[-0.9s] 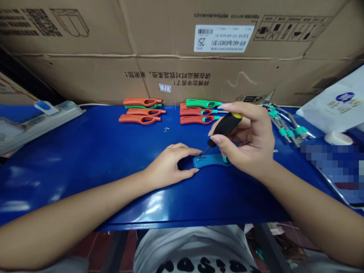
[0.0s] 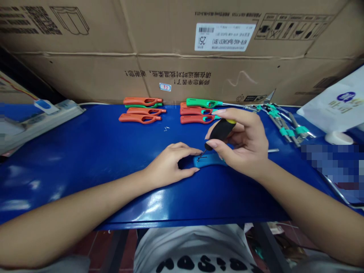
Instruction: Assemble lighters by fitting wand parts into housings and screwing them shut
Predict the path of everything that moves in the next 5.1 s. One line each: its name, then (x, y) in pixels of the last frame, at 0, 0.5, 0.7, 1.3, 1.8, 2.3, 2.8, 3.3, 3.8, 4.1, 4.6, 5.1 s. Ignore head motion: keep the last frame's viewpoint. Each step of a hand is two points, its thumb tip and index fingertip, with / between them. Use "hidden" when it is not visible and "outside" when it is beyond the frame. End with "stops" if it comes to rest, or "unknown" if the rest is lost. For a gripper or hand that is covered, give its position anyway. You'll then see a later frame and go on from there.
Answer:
black and yellow screwdriver: (219, 134) (218, 134) (220, 133) (218, 136) (217, 129) (218, 128) (226, 134) (219, 130) (225, 137) (220, 136) (216, 135) (219, 136)
right hand: (207, 146)/(216, 115) (204, 149)/(215, 115) (203, 152)/(217, 113) (213, 149)/(220, 117) (212, 140)/(217, 111) (213, 136)/(219, 108) (213, 137)/(213, 114) (222, 133)/(214, 101) (217, 142)/(214, 118) (217, 142)/(209, 117) (220, 139)/(207, 113) (220, 135)/(211, 117)

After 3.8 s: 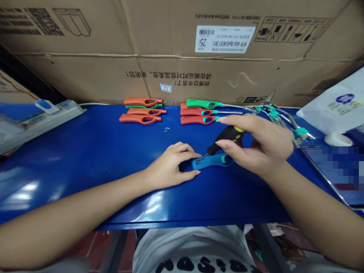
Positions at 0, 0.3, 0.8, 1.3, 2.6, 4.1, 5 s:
black and yellow screwdriver: (225, 138) (220, 137) (217, 136) (219, 137) (224, 141) (219, 144) (214, 152)
blue wand lighter: (213, 161) (213, 160) (213, 160) (213, 160) (212, 160) (213, 160) (206, 163)
right hand: (218, 142)/(214, 119) (217, 143)/(209, 118) (220, 139)/(208, 114) (220, 135)/(211, 118) (219, 139)/(212, 124) (217, 149)/(209, 126) (217, 159)/(206, 136)

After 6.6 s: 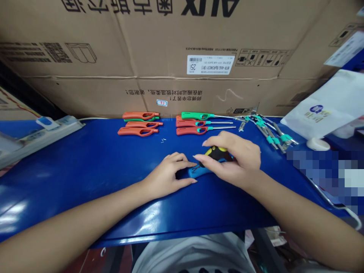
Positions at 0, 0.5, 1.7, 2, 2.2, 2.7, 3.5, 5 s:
black and yellow screwdriver: (214, 154) (205, 147) (202, 144) (207, 151) (208, 152) (211, 152) (201, 147) (206, 156)
right hand: (200, 157)/(198, 144) (205, 154)/(192, 137) (210, 145)/(191, 134) (206, 145)/(200, 144) (206, 145)/(194, 143) (202, 155)/(194, 134) (202, 150)/(191, 127) (199, 161)/(190, 139)

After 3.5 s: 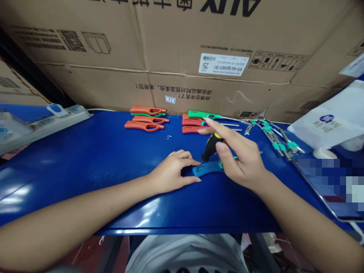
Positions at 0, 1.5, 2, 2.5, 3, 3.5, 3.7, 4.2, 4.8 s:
black and yellow screwdriver: (211, 146) (216, 156) (213, 152) (211, 150) (212, 150) (213, 151) (210, 152) (208, 157) (212, 151)
right hand: (212, 149)/(203, 125) (207, 160)/(202, 137) (220, 153)/(202, 140) (211, 154)/(200, 142) (210, 155)/(203, 143) (209, 155)/(203, 141) (215, 152)/(200, 139) (213, 156)/(197, 148) (207, 154)/(202, 145)

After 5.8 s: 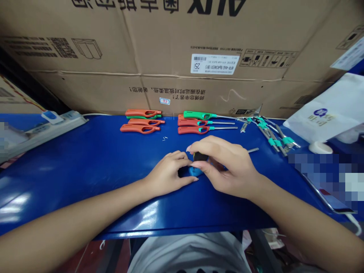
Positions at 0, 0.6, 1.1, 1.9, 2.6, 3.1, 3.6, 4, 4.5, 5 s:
black and yellow screwdriver: hidden (258, 123) (256, 130) hidden hidden hidden hidden hidden hidden hidden
blue wand lighter: (198, 171) (202, 169) (196, 143) (197, 120) stops
orange housing half, outer face up: (140, 127) (140, 127) (140, 127) (140, 127) (140, 127) (140, 127) (140, 127) (140, 127) (131, 126) (152, 138)
orange housing half, inner face up: (140, 130) (140, 130) (140, 130) (140, 130) (140, 130) (140, 130) (140, 130) (140, 130) (131, 129) (152, 141)
left hand: (197, 178)/(196, 168) (185, 180)/(190, 160) (181, 147)/(187, 141) (190, 122)/(193, 117) (192, 123)/(193, 120) (191, 122)/(191, 117) (191, 123)/(192, 117) (193, 122)/(192, 116) (168, 138)/(167, 137) unknown
right hand: (197, 164)/(187, 154) (240, 123)/(251, 124) (248, 137)/(246, 132) (245, 139)/(245, 135) (234, 136)/(236, 137) (232, 141)/(234, 140) (232, 142)/(235, 143) (228, 140)/(234, 144) stops

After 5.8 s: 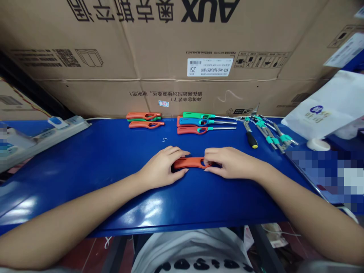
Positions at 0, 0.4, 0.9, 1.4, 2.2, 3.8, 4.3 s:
orange housing half, outer face up: (192, 162) (195, 160) (203, 153) (202, 179) (199, 174) (198, 164) (198, 164)
orange housing half, inner face up: (192, 165) (195, 165) (195, 161) (196, 159) (195, 159) (195, 150) (196, 150)
left hand: (186, 170)/(192, 156) (187, 167)/(189, 153) (185, 166)/(188, 157) (186, 166)/(193, 158) (182, 172)/(193, 166) (186, 161)/(189, 159) (189, 172)/(198, 160)
right hand: (207, 169)/(208, 169) (209, 169)/(213, 165) (213, 152)/(208, 155) (212, 172)/(209, 164) (209, 168)/(210, 167) (238, 127)/(238, 128) (256, 131)/(261, 131)

